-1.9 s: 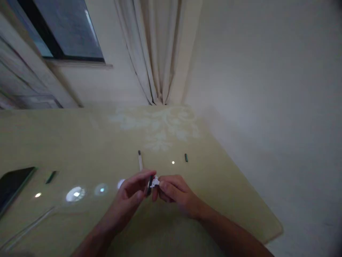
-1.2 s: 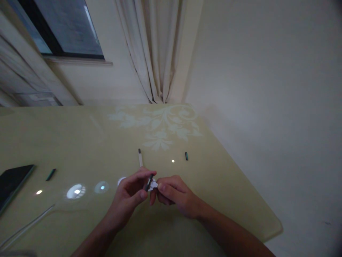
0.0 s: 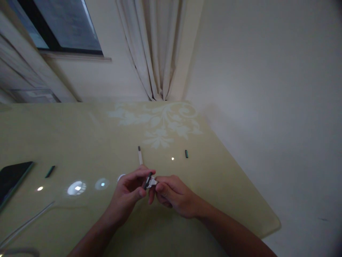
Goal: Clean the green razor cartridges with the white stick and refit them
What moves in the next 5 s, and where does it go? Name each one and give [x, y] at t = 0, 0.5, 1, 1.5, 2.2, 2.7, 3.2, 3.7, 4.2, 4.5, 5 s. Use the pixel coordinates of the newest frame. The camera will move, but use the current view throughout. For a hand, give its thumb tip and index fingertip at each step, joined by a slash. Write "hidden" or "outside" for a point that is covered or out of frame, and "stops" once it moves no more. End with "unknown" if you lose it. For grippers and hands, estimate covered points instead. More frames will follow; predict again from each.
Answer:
silver and black razor handle: [153, 182] [153, 182] [153, 184] [154, 182] [158, 177] [189, 143] [195, 148] [195, 147] [193, 148] [192, 148] [196, 154]
green razor cartridge: [148, 181] [148, 181] [149, 183] [149, 181] [153, 176] [187, 139] [192, 143] [195, 142] [192, 144] stops
white stick brush: [140, 156] [140, 156] [140, 156] [140, 156] [140, 156] [142, 160] [146, 157] [152, 153] [155, 154] [158, 157] [173, 143]
left hand: [145, 192]/[153, 174] [146, 191]/[153, 174] [148, 194]/[153, 175] [148, 191]/[153, 174] [150, 184]/[152, 164] [149, 176]/[149, 175] [142, 170]/[143, 164] [150, 168]/[149, 169] [152, 170]/[150, 171] [156, 173]/[154, 174] [176, 161]/[176, 164]
right hand: [157, 185]/[152, 205] [157, 186]/[151, 206] [156, 185]/[148, 208] [158, 182]/[153, 204] [162, 176]/[157, 196] [188, 146]/[186, 150] [192, 150]/[192, 150] [191, 149]/[193, 149] [191, 149]/[191, 149] [191, 149]/[193, 149] [172, 151]/[174, 161]

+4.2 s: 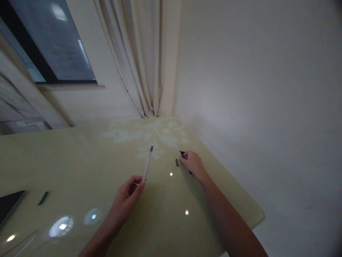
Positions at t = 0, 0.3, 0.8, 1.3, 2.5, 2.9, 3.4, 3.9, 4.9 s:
white stick brush: [147, 166] [151, 168] [162, 154] [182, 139] [154, 172] [153, 171] [152, 168] [151, 172] [145, 179]
green razor cartridge: [177, 163] [177, 163] [176, 162] [175, 162] [149, 187] [149, 188] [139, 181] stops
left hand: [146, 181]/[144, 184] [149, 183]/[148, 186] [167, 170]/[168, 174] [177, 165]/[177, 162] [151, 193]/[147, 178] [151, 193]/[149, 179] [141, 186]/[138, 173] stops
right hand: [182, 159]/[183, 158] [182, 158]/[183, 158] [162, 161]/[165, 170] [184, 141]/[178, 146] [148, 186]/[152, 188] [147, 186]/[151, 188] [161, 169]/[157, 167] [159, 173]/[156, 167] [157, 177]/[153, 172]

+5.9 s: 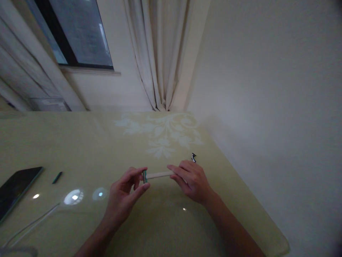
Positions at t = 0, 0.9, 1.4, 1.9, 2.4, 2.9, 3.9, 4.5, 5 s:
white stick brush: [161, 174] [157, 175] [160, 173] [155, 180] [163, 172] [158, 177] [161, 173] [155, 181] [162, 171]

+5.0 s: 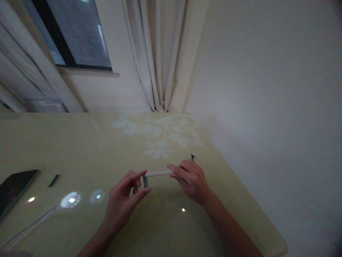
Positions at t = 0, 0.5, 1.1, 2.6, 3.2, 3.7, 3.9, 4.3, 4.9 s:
white stick brush: [161, 173] [152, 183] [154, 179] [150, 184] [158, 176] [150, 184] [159, 174] [151, 182] [155, 178]
right hand: [169, 177]/[165, 168] [166, 181]/[162, 172] [165, 181]/[162, 171] [164, 184]/[161, 176] [167, 179]/[163, 170] [165, 182]/[161, 173] [167, 179]/[163, 170] [166, 181]/[163, 172] [167, 178]/[164, 170]

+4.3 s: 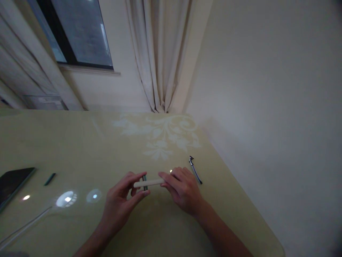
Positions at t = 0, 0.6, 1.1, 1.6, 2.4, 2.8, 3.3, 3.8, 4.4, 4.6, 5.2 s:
white stick brush: [150, 183] [154, 179] [160, 175] [154, 180] [156, 177] [155, 177] [156, 177] [152, 179] [156, 174] [153, 179] [151, 182]

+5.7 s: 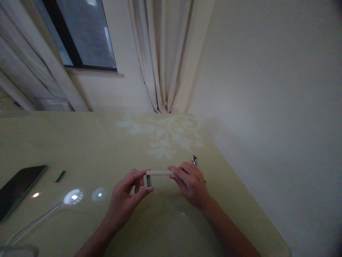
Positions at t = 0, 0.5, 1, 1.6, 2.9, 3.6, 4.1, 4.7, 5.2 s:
white stick brush: [161, 172] [155, 181] [161, 173] [164, 171] [162, 174] [162, 174] [156, 180] [154, 183] [162, 173]

